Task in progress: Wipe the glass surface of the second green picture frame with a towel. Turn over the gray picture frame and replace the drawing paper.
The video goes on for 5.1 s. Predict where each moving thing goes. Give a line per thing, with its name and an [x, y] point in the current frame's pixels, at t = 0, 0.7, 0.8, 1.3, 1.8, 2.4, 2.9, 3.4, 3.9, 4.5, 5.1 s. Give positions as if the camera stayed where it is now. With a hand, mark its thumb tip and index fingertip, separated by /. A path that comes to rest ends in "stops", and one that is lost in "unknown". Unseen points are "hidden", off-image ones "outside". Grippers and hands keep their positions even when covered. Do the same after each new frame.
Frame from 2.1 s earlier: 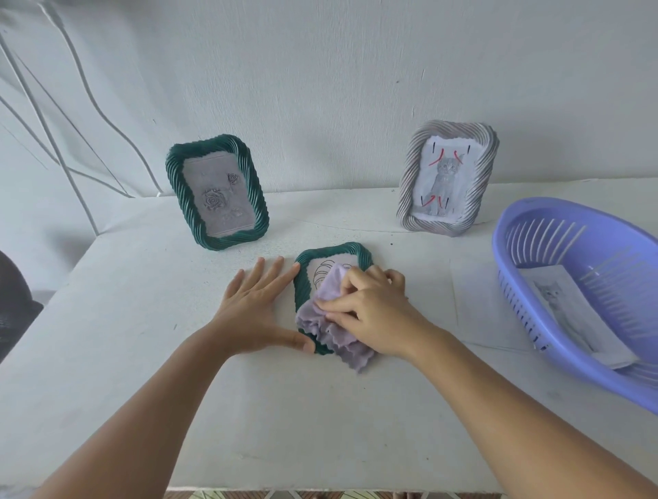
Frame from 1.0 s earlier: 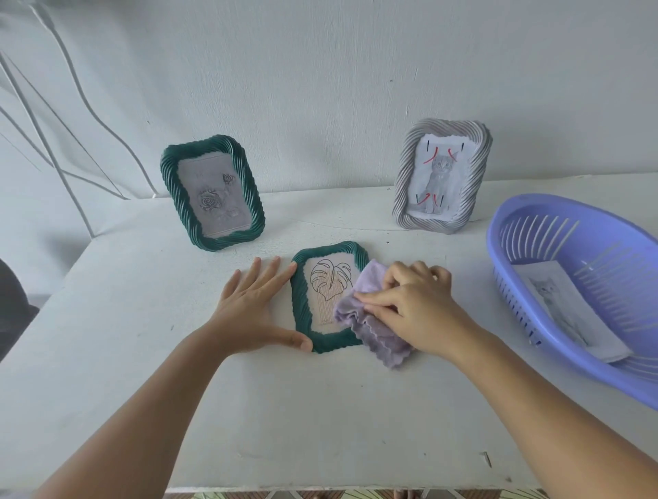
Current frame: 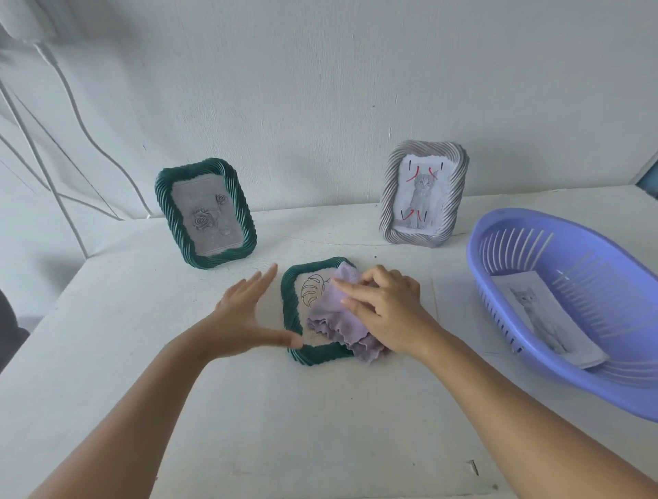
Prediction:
purple towel: [341, 314] [351, 313] [344, 310] [229, 318] stops
green picture frame with leaf drawing: [321, 309] [321, 309] [321, 309] [321, 309] [321, 309] [324, 289] [324, 264] [319, 250] [313, 217] [304, 190] [303, 194]
left hand: [301, 341]/[277, 263] [337, 296]/[323, 245] [326, 294]/[313, 242] [202, 311]/[187, 269] [282, 294]/[257, 264] [298, 292]/[277, 265] [300, 271]/[270, 217] [296, 260]/[267, 205] [292, 238]/[291, 190] [285, 204]/[261, 148] [282, 204]/[258, 154]
right hand: [346, 298]/[333, 280] [359, 291]/[357, 259] [364, 283]/[362, 251] [350, 284]/[356, 254] [344, 289]/[360, 260] [345, 277]/[357, 235] [343, 271]/[365, 212] [340, 260]/[362, 200] [330, 236]/[353, 172] [322, 210]/[344, 156] [322, 216]/[339, 159]

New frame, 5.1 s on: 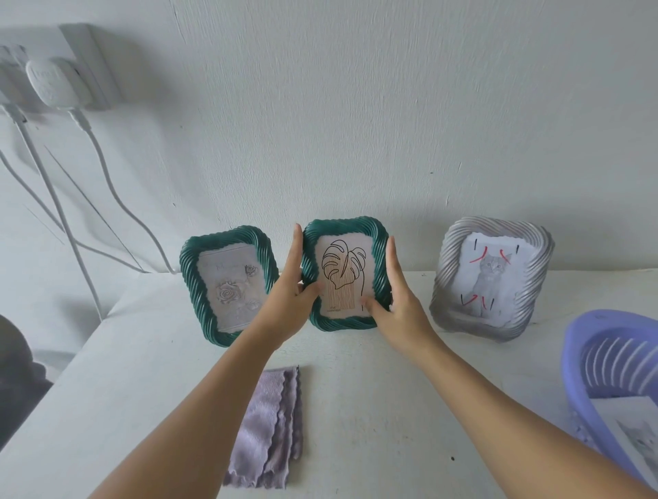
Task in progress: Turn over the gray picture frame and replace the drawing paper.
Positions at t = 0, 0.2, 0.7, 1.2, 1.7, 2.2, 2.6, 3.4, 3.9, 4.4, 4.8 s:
gray picture frame: [491, 278] [491, 278] [491, 278] [491, 278] [496, 275] [469, 306] [446, 412] outside outside outside outside
paper with faint cat drawing: [489, 278] [489, 278] [489, 278] [489, 278] [485, 272] [442, 287] [414, 351] [407, 370] hidden hidden hidden
left hand: [319, 279]/[297, 224] [319, 279]/[296, 224] [326, 282]/[286, 224] [455, 269]/[441, 209] [450, 268]/[459, 202] [408, 292]/[394, 214] [376, 359]/[373, 277] [416, 348]/[368, 285] [326, 339]/[314, 303] [335, 361]/[337, 339] [348, 373]/[343, 361]
right hand: [365, 296]/[390, 235] [365, 297]/[391, 237] [373, 299]/[418, 247] [503, 257]/[569, 191] [527, 283]/[562, 208] [486, 289]/[534, 220] [453, 359]/[499, 290] [434, 388]/[499, 328] [396, 389]/[442, 314] [402, 384]/[425, 332] [407, 381]/[416, 352]

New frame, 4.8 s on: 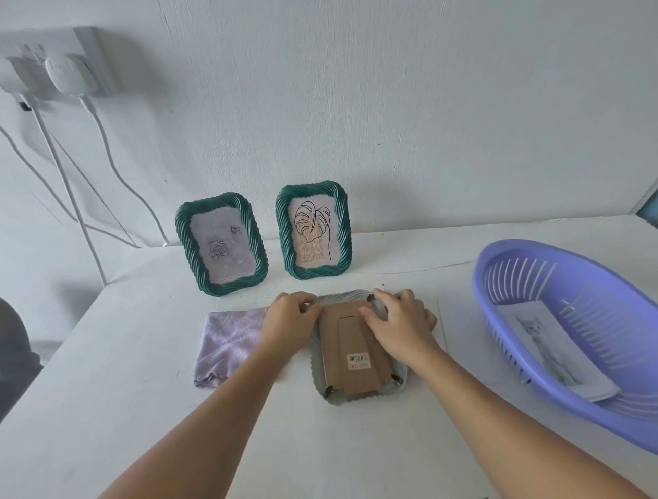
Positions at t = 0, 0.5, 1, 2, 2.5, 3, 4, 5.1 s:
left hand: [319, 305]/[316, 299] [307, 305]/[315, 298] [309, 307]/[310, 292] [293, 335]/[284, 315] [308, 346]/[307, 329] [324, 393]/[319, 372] [308, 338]/[300, 311] [330, 323]/[338, 307]
right hand: [365, 304]/[373, 286] [369, 293]/[373, 296] [379, 298]/[378, 288] [362, 330]/[359, 305] [376, 350]/[371, 343] [371, 379]/[374, 359] [386, 320]/[382, 294] [394, 312]/[395, 294]

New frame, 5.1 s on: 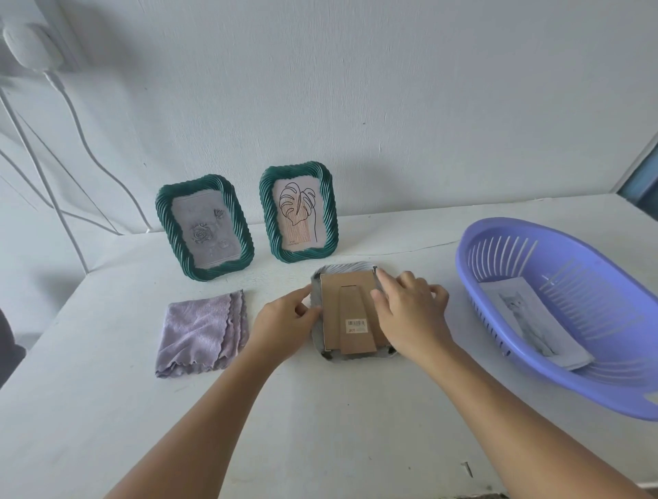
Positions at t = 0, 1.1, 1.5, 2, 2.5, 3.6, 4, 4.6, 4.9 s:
brown cardboard frame backing: [353, 312] [349, 307] [349, 306] [350, 305] [347, 302] [279, 315] [281, 319] [270, 314] [270, 314]
paper with faint cat drawing: hidden hidden hidden hidden hidden [364, 300] [364, 300] [353, 308] [358, 309]
left hand: [316, 304]/[324, 288] [316, 305]/[322, 295] [315, 297]/[308, 280] [312, 296]/[302, 277] [325, 286]/[312, 255] [256, 311]/[247, 281] [255, 307]/[256, 288] [315, 296]/[321, 285] [317, 300]/[319, 285]
right hand: [379, 291]/[381, 274] [338, 309]/[350, 288] [338, 307]/[351, 279] [340, 306]/[358, 284] [339, 297]/[364, 260] [289, 307]/[294, 274] [296, 304]/[292, 283] [364, 298]/[378, 274] [371, 301]/[380, 274]

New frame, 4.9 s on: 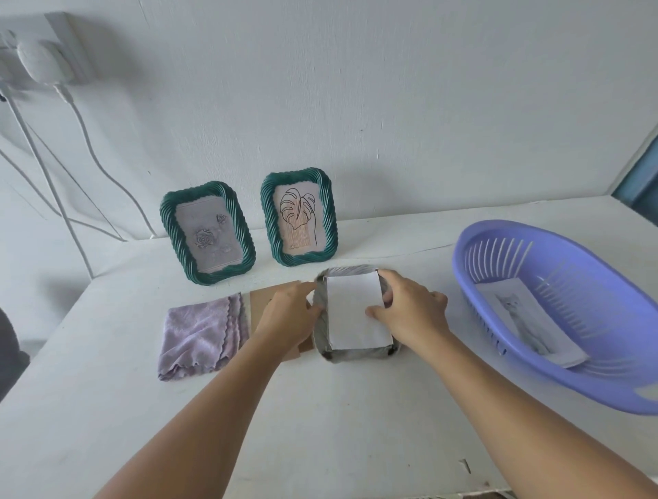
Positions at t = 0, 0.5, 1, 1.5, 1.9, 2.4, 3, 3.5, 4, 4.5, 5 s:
paper with faint cat drawing: [358, 311] [358, 290] [367, 287] [436, 307] [470, 309] [457, 317] stops
paper with cat sketch: [525, 322] [525, 322] [525, 322] hidden hidden hidden [524, 319] [526, 314] [523, 264] [415, 236] [356, 281]
left hand: [317, 302]/[319, 288] [325, 284]/[315, 274] [355, 272]/[343, 244] [414, 292]/[389, 252] [445, 292]/[419, 252] [439, 281]/[423, 242] [479, 281]/[460, 250] [484, 282]/[468, 254] [488, 248]/[451, 219] [384, 230]/[368, 213] [340, 276]/[322, 236]
right hand: [370, 302]/[379, 276] [374, 280]/[376, 242] [389, 262]/[393, 222] [464, 279]/[475, 240] [477, 265]/[502, 223] [464, 274]/[492, 239] [529, 313]/[545, 270] [546, 292]/[542, 263] [523, 241]/[584, 183] [410, 251]/[443, 195] [375, 267]/[367, 243]

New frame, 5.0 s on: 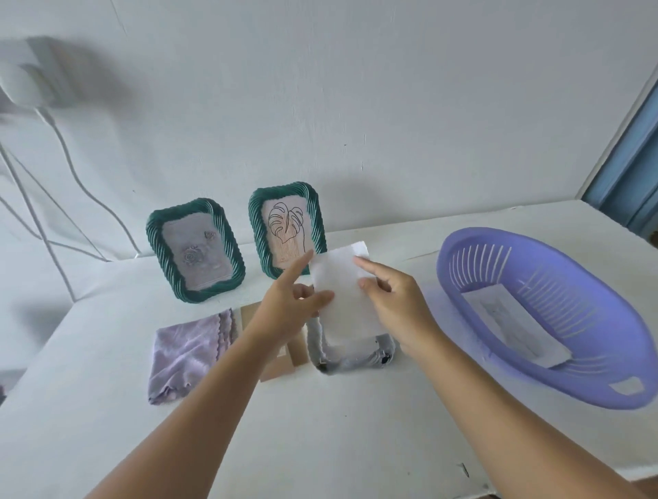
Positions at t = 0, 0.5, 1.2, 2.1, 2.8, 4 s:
paper with cat sketch: [347, 292] [341, 316] [345, 307] [346, 319] [346, 316] [351, 321]
left hand: [331, 288]/[312, 249] [328, 309]/[322, 280] [331, 300]/[322, 275] [336, 318]/[318, 319] [331, 317]/[318, 299] [334, 321]/[322, 302]
right hand: [365, 277]/[356, 254] [355, 310]/[354, 283] [362, 293]/[360, 272] [357, 310]/[365, 280] [362, 306]/[365, 271] [369, 313]/[371, 279]

